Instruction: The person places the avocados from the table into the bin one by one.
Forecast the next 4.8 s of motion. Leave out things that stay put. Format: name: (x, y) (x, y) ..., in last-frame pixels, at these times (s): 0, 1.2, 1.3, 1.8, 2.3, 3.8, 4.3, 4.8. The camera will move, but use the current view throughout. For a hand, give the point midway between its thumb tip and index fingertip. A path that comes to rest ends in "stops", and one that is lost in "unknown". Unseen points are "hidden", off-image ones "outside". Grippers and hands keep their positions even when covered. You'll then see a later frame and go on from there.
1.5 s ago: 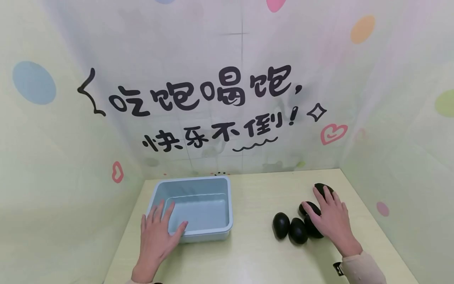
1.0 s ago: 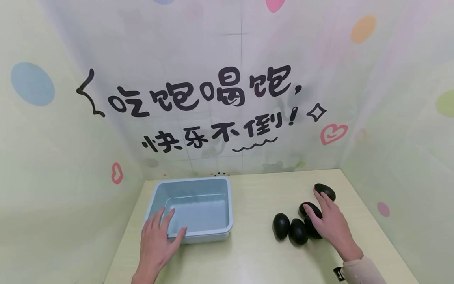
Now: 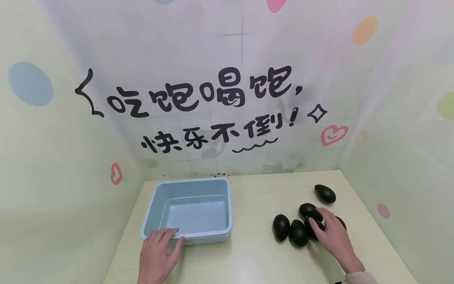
dark avocado: (314, 228) (314, 226) (314, 225) (313, 226) (313, 226) (315, 214) (310, 210) (303, 209)
right hand: (306, 213) (306, 220) (305, 220) (304, 221) (304, 221) (305, 209) (300, 206) (293, 206)

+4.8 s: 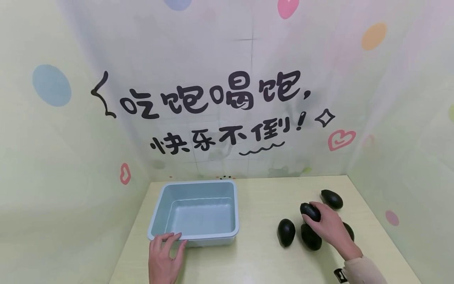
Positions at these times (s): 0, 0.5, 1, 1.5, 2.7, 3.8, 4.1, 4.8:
dark avocado: (311, 212) (309, 210) (306, 208) (302, 207) (288, 203) (270, 205) (264, 207) (254, 210)
right hand: (300, 209) (298, 207) (295, 205) (290, 204) (276, 200) (258, 202) (253, 204) (243, 208)

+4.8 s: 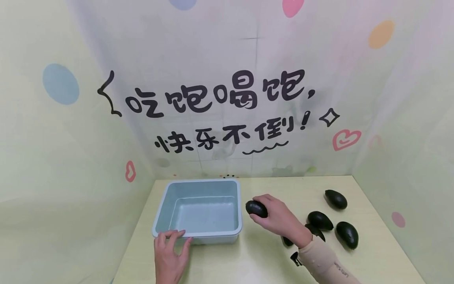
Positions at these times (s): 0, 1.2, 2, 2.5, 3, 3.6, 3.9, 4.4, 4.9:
dark avocado: (257, 209) (236, 211) (221, 216) (218, 218) (217, 206) (221, 213) stops
right hand: (246, 207) (226, 209) (210, 216) (208, 218) (210, 215) (222, 212) (227, 209) (235, 209) (241, 211)

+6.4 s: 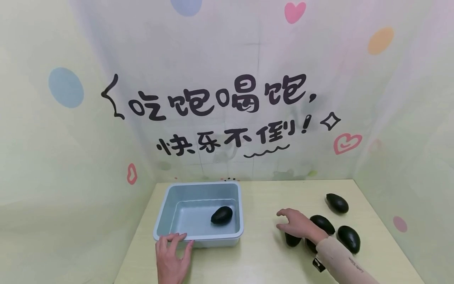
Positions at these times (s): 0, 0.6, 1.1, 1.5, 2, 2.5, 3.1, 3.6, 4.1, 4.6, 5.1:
dark avocado: (292, 235) (297, 239) (297, 239) (297, 239) (297, 236) (297, 231) (293, 224) (291, 218) (283, 212) (275, 210) (263, 208)
right hand: (270, 220) (278, 232) (280, 236) (282, 239) (283, 234) (282, 229) (278, 222) (275, 217) (268, 210) (260, 208) (248, 206)

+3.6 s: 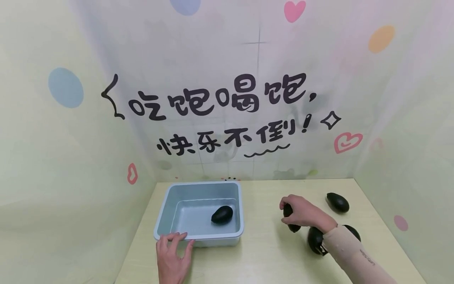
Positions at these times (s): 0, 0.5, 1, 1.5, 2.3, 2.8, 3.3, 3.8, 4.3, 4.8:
dark avocado: (292, 218) (283, 212) (275, 210) (263, 208) (245, 207) (235, 215) (228, 220) (226, 221) (193, 227) (193, 227)
right hand: (275, 216) (268, 210) (260, 208) (249, 205) (230, 205) (220, 214) (212, 219) (211, 219) (215, 217) (222, 210)

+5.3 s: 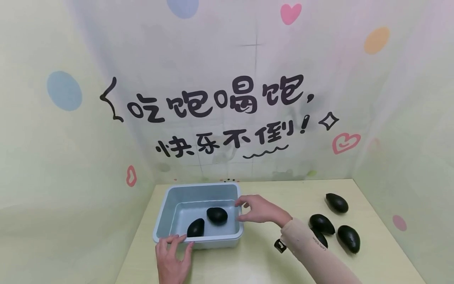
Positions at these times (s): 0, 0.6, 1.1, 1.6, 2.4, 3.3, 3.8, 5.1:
right hand: (230, 212) (242, 216) (253, 215) (268, 216) (292, 219) (303, 232) (302, 236) (301, 237)

